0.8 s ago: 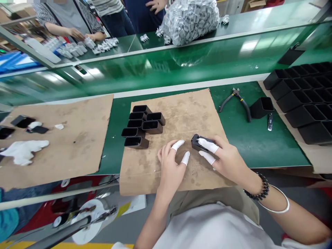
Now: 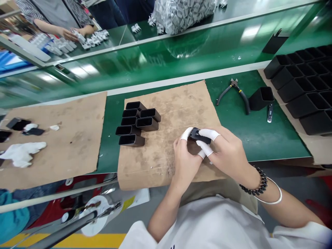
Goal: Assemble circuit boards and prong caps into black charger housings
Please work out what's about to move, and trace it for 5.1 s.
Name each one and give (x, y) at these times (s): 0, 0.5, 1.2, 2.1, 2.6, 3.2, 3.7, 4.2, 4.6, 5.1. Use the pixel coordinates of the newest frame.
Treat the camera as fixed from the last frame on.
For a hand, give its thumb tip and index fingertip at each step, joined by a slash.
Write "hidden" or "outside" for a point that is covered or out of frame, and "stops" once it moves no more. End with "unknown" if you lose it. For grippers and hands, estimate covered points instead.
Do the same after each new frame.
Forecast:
black charger with prong cap: (199, 136) (201, 143) (200, 142) (206, 137) (199, 144) (198, 144) (199, 134) (200, 147) (190, 143) (189, 140)
left hand: (202, 148)/(191, 128) (200, 154)/(199, 132) (204, 151)/(199, 132) (182, 147)/(177, 135) (200, 145)/(198, 134) (194, 145)/(196, 131) (199, 149)/(188, 130) (219, 152)/(196, 131) (195, 145)/(188, 133) (172, 128)/(191, 136)
right hand: (204, 139)/(196, 135) (206, 133)/(203, 136) (209, 148)/(202, 140) (204, 141)/(200, 135) (201, 151)/(197, 141) (204, 150)/(196, 145) (204, 140)/(203, 134) (205, 136)/(197, 142) (208, 142)/(211, 143) (201, 153)/(196, 130)

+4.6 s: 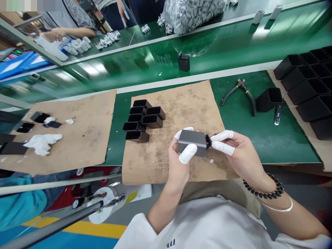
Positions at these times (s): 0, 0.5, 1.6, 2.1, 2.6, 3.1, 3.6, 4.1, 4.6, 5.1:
black charger with prong cap: (193, 142) (192, 139) (210, 60) (195, 63) stops
black charger housing: (156, 112) (156, 112) (156, 112) (156, 112) (156, 112) (156, 112) (174, 108) (191, 105) (197, 103) (197, 106)
black charger housing: (152, 121) (152, 121) (152, 121) (152, 121) (152, 121) (152, 121) (190, 113) (184, 112) (193, 119) (191, 118)
left hand: (197, 143)/(191, 132) (176, 126)/(194, 135) (204, 142)/(210, 138) (219, 153)/(217, 143) (193, 115)/(190, 104) (183, 121)/(185, 106) (182, 119)/(192, 103) (191, 118)/(178, 102) (194, 130)/(192, 109) (195, 127)/(189, 105)
right hand: (210, 142)/(213, 142) (203, 151)/(198, 129) (210, 80)/(209, 64) (201, 107)/(199, 99) (205, 103)/(201, 96) (201, 106)/(194, 101) (202, 112)/(192, 97) (198, 117)/(191, 101) (202, 116)/(191, 87) (202, 117)/(193, 100)

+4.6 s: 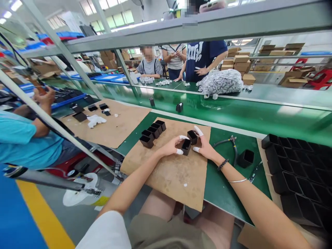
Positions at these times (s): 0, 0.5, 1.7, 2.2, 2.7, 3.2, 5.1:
black charger housing: (192, 137) (191, 139) (195, 144) (193, 144) (193, 143) (193, 143) (182, 139)
black charger housing: (186, 146) (185, 145) (187, 143) (187, 141) (183, 134) (178, 132) (177, 127)
left hand: (184, 154)/(189, 139) (186, 153)/(188, 137) (190, 153)/(190, 137) (191, 150)/(192, 135) (189, 142)/(186, 130) (183, 138)/(180, 125) (190, 150)/(191, 141)
right hand: (194, 148)/(194, 126) (194, 149)/(193, 135) (200, 147)/(198, 135) (202, 148)/(199, 135) (203, 148)/(201, 135) (203, 148)/(202, 134) (238, 117)/(244, 117)

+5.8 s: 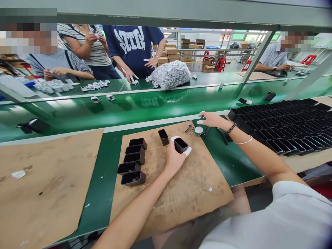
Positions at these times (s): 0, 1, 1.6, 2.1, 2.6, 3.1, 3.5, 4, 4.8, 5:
black charger housing: (181, 145) (179, 147) (189, 153) stops
green circuit board with wired prong cap: (198, 130) (185, 138) (200, 139) (198, 152) (197, 155) (197, 155) (196, 154) (196, 157) (195, 155) (192, 153)
left hand: (189, 148)/(180, 140) (190, 147)/(178, 138) (201, 159)/(191, 145) (201, 160)/(193, 143) (201, 163)/(194, 144) (200, 163)/(195, 145) (199, 162)/(194, 144) (199, 163)/(195, 145) (203, 165)/(194, 145) (202, 163)/(193, 146)
right hand: (200, 122)/(199, 118) (189, 143)/(180, 138) (201, 147)/(198, 133) (201, 165)/(197, 142) (198, 164)/(196, 145) (198, 165)/(196, 146) (198, 165)/(196, 145) (198, 167)/(195, 147) (197, 166)/(194, 145) (193, 166)/(190, 146)

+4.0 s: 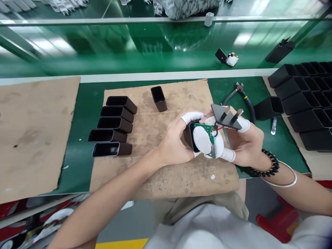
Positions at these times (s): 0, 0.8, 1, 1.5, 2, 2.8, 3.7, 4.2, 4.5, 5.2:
black charger housing: (192, 136) (190, 135) (192, 131) (197, 129) (193, 126) (193, 122) (198, 105) (202, 109) (203, 110) (207, 104)
green circuit board with wired prong cap: (205, 140) (204, 136) (199, 131) (198, 127) (195, 124) (194, 117) hidden hidden hidden hidden
green circuit board with wired prong cap: (232, 59) (232, 59) (232, 59) (232, 59) (232, 59) (232, 59) (155, 54) (197, 98) (195, 105) (187, 103)
left hand: (207, 148)/(207, 120) (212, 151)/(204, 119) (211, 146)/(202, 120) (211, 148)/(203, 124) (203, 133)/(193, 117) (196, 132)/(190, 110) (176, 47)/(174, 36) (197, 109)/(209, 88) (194, 113)/(202, 108) (222, 117)/(205, 84)
right hand: (205, 156)/(208, 125) (204, 155)/(206, 122) (196, 152)/(197, 120) (212, 124)/(209, 113) (208, 127)/(200, 115) (196, 127)/(195, 116) (199, 112)/(197, 104) (202, 114)/(201, 112) (201, 115)/(198, 110) (213, 99)/(203, 105)

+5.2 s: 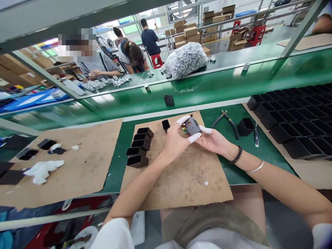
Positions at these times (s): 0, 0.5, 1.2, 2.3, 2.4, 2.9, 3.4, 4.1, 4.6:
black charger housing: (192, 127) (184, 123) (196, 94) (170, 100) stops
black charger housing: (166, 125) (166, 125) (165, 122) (179, 125) (183, 126) (181, 128) (179, 130) (179, 130) (182, 130)
green circuit board with wired prong cap: (184, 129) (184, 129) (184, 129) (198, 112) (194, 115) (187, 128) stops
left hand: (200, 134)/(190, 117) (178, 117)/(186, 122) (169, 131)/(171, 119) (185, 133)/(180, 115) (188, 135)/(182, 117) (192, 137)/(176, 112) (193, 137)/(177, 113) stops
right hand: (197, 124)/(191, 128) (198, 127)/(198, 123) (191, 90)/(194, 87) (200, 115)/(200, 108) (196, 122)/(202, 104) (191, 136)/(197, 117) (190, 137)/(195, 120) (187, 138)/(194, 119) (188, 137)/(192, 121)

